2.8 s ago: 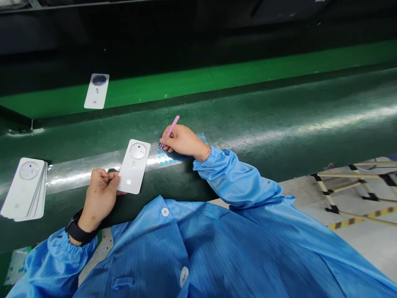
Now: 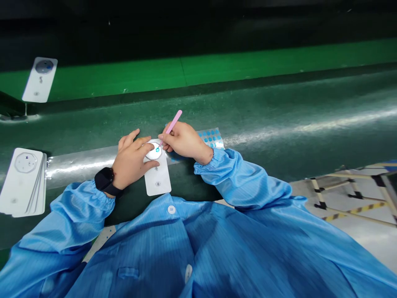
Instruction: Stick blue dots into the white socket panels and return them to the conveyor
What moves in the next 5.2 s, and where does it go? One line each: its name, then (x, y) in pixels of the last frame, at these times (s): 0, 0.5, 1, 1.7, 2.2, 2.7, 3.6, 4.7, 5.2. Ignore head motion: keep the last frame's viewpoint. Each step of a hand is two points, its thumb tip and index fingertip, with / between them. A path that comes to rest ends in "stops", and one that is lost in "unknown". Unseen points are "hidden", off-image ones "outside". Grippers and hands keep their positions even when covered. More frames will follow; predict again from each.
pink tweezers: (172, 126) (171, 126) (172, 128) (174, 133) (174, 138) (174, 139) (172, 138) (181, 120) (180, 120)
white socket panel: (157, 167) (156, 168) (156, 168) (157, 168) (157, 168) (157, 168) (156, 167) (66, 51) (66, 51)
left hand: (155, 161)/(154, 151) (156, 161)/(156, 152) (155, 161)/(156, 154) (154, 161)/(157, 154) (155, 161)/(157, 153) (155, 161)/(157, 153) (153, 161)/(156, 153) outside (39, 170)/(17, 166)
right hand: (158, 136)/(161, 140) (159, 137)/(162, 139) (159, 137)/(163, 138) (160, 141)/(166, 144) (159, 144)/(164, 147) (160, 144)/(163, 147) (159, 143)/(164, 146) (167, 123)/(171, 126) (165, 123)/(172, 125)

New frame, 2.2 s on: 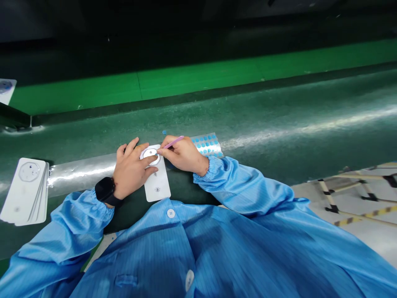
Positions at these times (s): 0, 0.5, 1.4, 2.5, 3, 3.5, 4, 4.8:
pink tweezers: (171, 144) (171, 145) (170, 144) (177, 127) (176, 127) (177, 124) (182, 134) (186, 133)
white socket panel: (156, 174) (156, 174) (155, 173) (67, 74) stops
white socket panel: (24, 190) (24, 190) (24, 190) (24, 190) (24, 194) (94, 183) (151, 173) (157, 177)
left hand: (154, 167)/(156, 159) (154, 167)/(156, 159) (152, 167)/(155, 159) outside (42, 179)/(21, 175) unknown
right hand: (157, 150)/(162, 153) (158, 151)/(161, 154) (157, 150)/(162, 152) (163, 130)/(168, 133) (162, 130)/(169, 131) (162, 119)/(171, 126) (170, 145)/(174, 146) (169, 142)/(175, 145)

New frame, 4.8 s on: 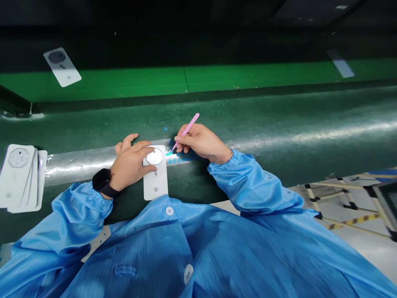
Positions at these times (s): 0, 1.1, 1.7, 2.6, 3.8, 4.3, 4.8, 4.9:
pink tweezers: (186, 131) (172, 132) (171, 132) (170, 133) (176, 147) (175, 151) stops
blue dot sticker: (170, 152) (159, 156) (159, 156) (158, 155) hidden hidden hidden hidden
left hand: (152, 166)/(154, 151) (153, 166)/(154, 151) (153, 166)/(155, 152) (152, 167)/(156, 161) stops
right hand: (169, 139)/(175, 142) (159, 142)/(162, 145) (159, 142)/(162, 146) (159, 143)/(162, 145) (161, 152)/(165, 155) stops

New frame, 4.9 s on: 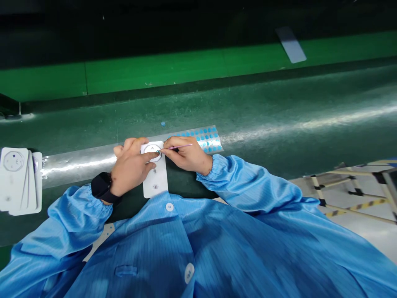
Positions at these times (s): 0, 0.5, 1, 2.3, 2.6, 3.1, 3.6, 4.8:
pink tweezers: (177, 147) (175, 147) (190, 120) (185, 121) (186, 119) (178, 132) (178, 134) (164, 127)
white socket panel: (154, 170) (154, 170) (147, 138) (85, 55) stops
white socket panel: (11, 180) (11, 180) (11, 180) (42, 174) (147, 166) (150, 170) (152, 171) (153, 172)
blue dot sticker: hidden hidden hidden hidden hidden hidden (168, 157) (155, 154)
left hand: (151, 163)/(157, 156) (152, 162)/(157, 157) (139, 131)/(141, 109) (48, 161)/(36, 142) (143, 160)/(142, 151) (144, 166)/(141, 147) (149, 166)/(150, 148) (151, 166)/(148, 158)
right hand: (161, 150)/(165, 154) (161, 150)/(165, 154) (176, 122)/(179, 124) (164, 129)/(175, 130) (170, 128)/(176, 129) (167, 144)/(171, 145) (167, 146)/(173, 147) (153, 139)/(157, 144)

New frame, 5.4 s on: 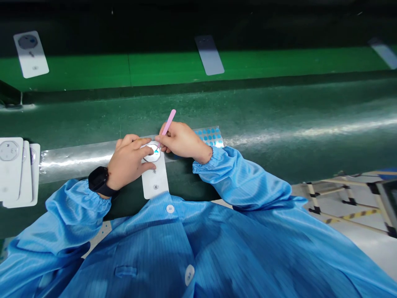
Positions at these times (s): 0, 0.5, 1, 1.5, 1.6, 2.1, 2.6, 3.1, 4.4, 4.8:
pink tweezers: (167, 126) (168, 128) (174, 138) (175, 145) (174, 147) (174, 148) (175, 147) (173, 147) (218, 108) (210, 109)
white socket panel: (154, 170) (154, 170) (154, 170) (155, 170) (155, 171) (154, 170) (155, 170) (154, 171) (133, 136) (76, 64)
blue dot sticker: (157, 151) (156, 153) hidden hidden hidden hidden hidden hidden (127, 119) hidden
left hand: (152, 165)/(153, 157) (151, 165)/(157, 157) (151, 165)/(157, 156) (151, 164)/(156, 155) (151, 164)/(156, 155) (152, 164)/(156, 156) (152, 164)/(156, 155) (151, 163)/(156, 156) (125, 125)/(123, 110) (102, 31)/(85, 23)
right hand: (155, 137)/(159, 141) (156, 140)/(160, 141) (158, 145)/(163, 148) (159, 150)/(162, 153) (159, 150)/(162, 153) (158, 151)/(162, 154) (159, 150)/(163, 154) (159, 150)/(163, 153) (204, 106)/(200, 112) (196, 107)/(191, 115)

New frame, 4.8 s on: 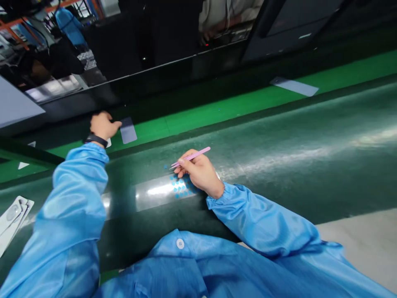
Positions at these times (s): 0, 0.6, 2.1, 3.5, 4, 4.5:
pink tweezers: (191, 157) (189, 157) (184, 157) (174, 171) stops
white socket panel: (107, 141) hidden (82, 149) hidden hidden hidden
white socket panel: (128, 130) (122, 131) (158, 208) (161, 208) stops
blue dot sticker: hidden hidden (174, 177) (162, 191) (161, 190) hidden
left hand: (122, 121)/(114, 119) (116, 132)/(116, 125) (160, 199)/(160, 186) (161, 200)/(160, 186) (162, 200)/(159, 191) (162, 199)/(162, 194)
right hand: (177, 159)/(181, 162) (171, 160)/(178, 162) (174, 164)/(178, 166) (163, 179)/(166, 182) stops

